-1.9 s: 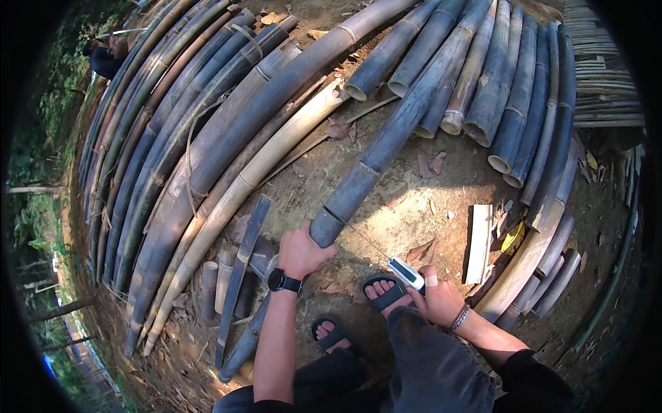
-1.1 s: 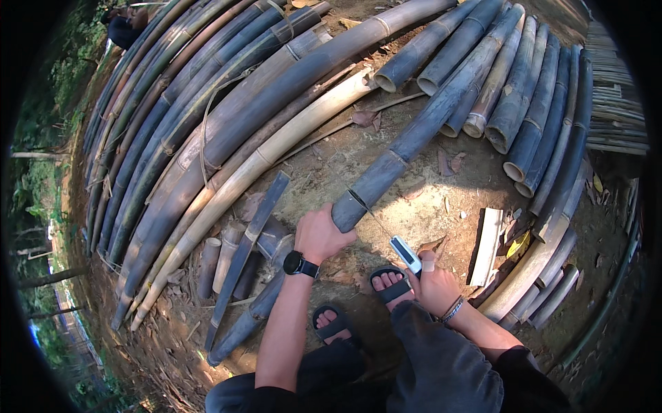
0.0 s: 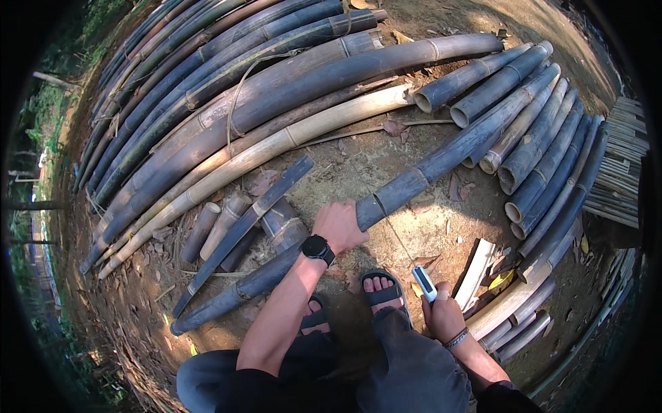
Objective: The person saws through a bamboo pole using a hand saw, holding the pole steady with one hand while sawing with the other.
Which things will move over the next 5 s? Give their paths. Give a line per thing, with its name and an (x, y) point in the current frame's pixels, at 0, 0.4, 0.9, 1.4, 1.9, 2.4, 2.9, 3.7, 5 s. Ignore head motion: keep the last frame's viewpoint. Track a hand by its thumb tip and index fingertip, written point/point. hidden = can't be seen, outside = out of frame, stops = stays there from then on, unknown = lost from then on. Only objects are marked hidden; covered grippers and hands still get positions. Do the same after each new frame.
hand saw with white and black handle: (419, 274) (397, 232) (393, 245) (412, 273) (418, 280) (411, 283) (413, 286) (432, 270) (462, 216)
long dark gray bamboo pole: (400, 190) (401, 187) (396, 187) (393, 183) (390, 176) (379, 177) (383, 179) (389, 180) (375, 178)
left hand: (362, 233)/(348, 213) (360, 233)/(345, 212) (358, 233)/(340, 214) (350, 224)/(334, 205) (353, 222)/(335, 204) (349, 221)/(330, 197) (356, 222)/(332, 202) (358, 220)/(339, 205) (346, 218)/(325, 201)
right hand: (416, 286)/(432, 277) (409, 276)/(425, 267) (400, 281)/(416, 269) (417, 294)/(430, 284) (417, 297)/(433, 286) (417, 308)/(433, 297) (416, 315)/(432, 299) (441, 309)/(457, 290) (412, 188)/(419, 188)

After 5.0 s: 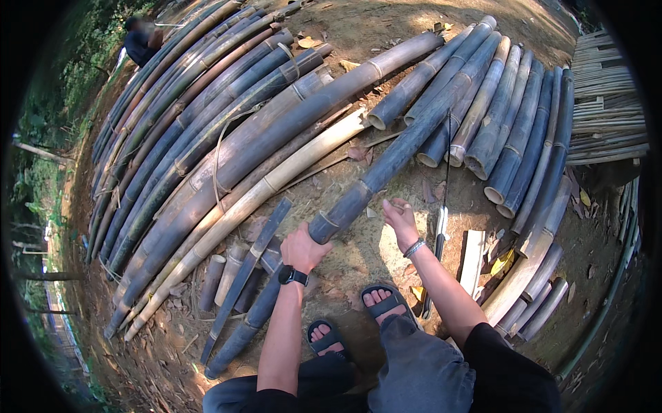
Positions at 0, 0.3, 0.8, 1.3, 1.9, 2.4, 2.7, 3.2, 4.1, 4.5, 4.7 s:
long dark gray bamboo pole: (352, 202) (352, 207) (355, 203) (364, 205) (361, 206) (358, 220) (359, 220) (357, 218) (356, 217) stops
left hand: (333, 243)/(312, 232) (331, 246)/(309, 235) (327, 245)/(310, 230) (340, 251)/(325, 239) (344, 257)/(336, 246) (342, 272)/(324, 246) (279, 341)/(246, 297) (225, 330)/(201, 321) (229, 309)/(224, 304) (320, 282)/(301, 238) (350, 253)/(316, 224)
right hand: (387, 203)/(398, 200) (373, 172)/(373, 178) (382, 172)/(388, 174) (393, 173)/(401, 173) (382, 165)/(390, 165) (376, 174)/(390, 179) (374, 174)/(390, 181) (375, 173)/(397, 182) (373, 175)/(387, 182) (414, 217)/(433, 206) (437, 257)/(456, 245)

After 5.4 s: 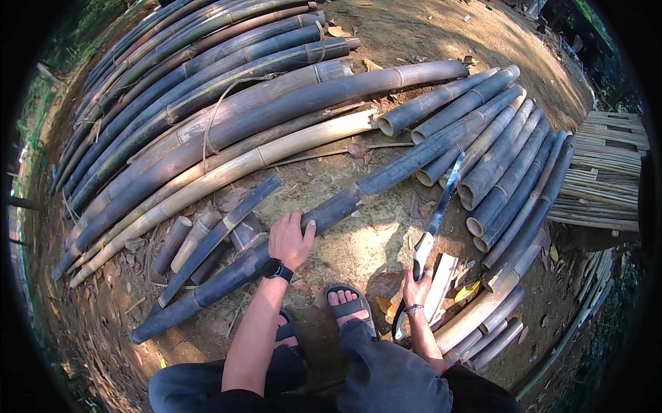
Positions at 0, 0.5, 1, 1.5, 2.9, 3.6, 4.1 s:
hand saw with white and black handle: (427, 241) (395, 239) (354, 257) (351, 255) (345, 253) (346, 256) (340, 247)
right hand: (409, 267)/(420, 267) (392, 271)/(397, 260) (362, 285)/(372, 271) (361, 283)/(370, 269) (356, 280)/(367, 270) (354, 282)/(365, 271) (352, 276)/(363, 267)

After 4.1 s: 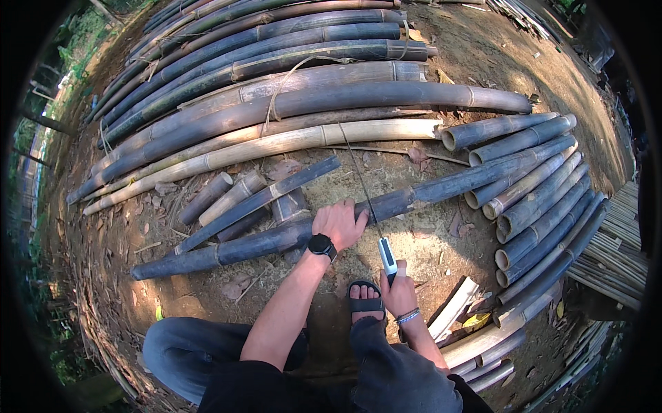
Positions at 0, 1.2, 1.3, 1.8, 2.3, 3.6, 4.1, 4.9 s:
hand saw with white and black handle: (384, 244) (382, 240) (384, 249) (385, 239) (384, 245) (382, 238) (379, 229) (377, 227)
left hand: (365, 210)/(348, 210) (364, 210)/(346, 211) (364, 209)/(346, 210) (364, 209)/(346, 210) (364, 209)/(347, 211) (358, 202)/(346, 214) stops
right hand: (383, 275)/(395, 269) (381, 272)/(393, 266) (382, 275)/(394, 269) (383, 270)/(395, 264) (383, 275)/(395, 268) (380, 268)/(395, 262) (378, 258)/(392, 253) (378, 264)/(393, 258)

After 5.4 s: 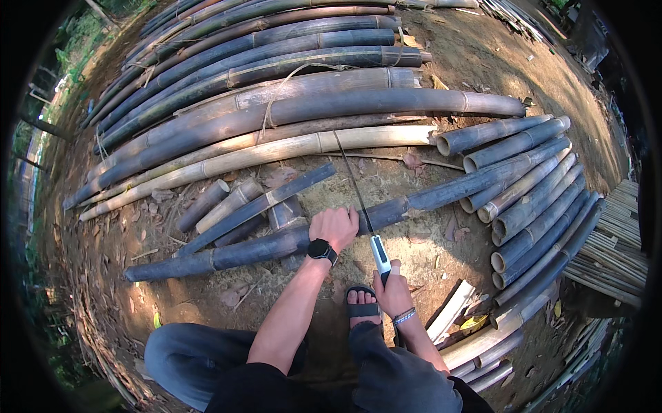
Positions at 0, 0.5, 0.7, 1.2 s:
hand saw with white and black handle: (376, 242) (374, 242) (372, 229) (377, 252)

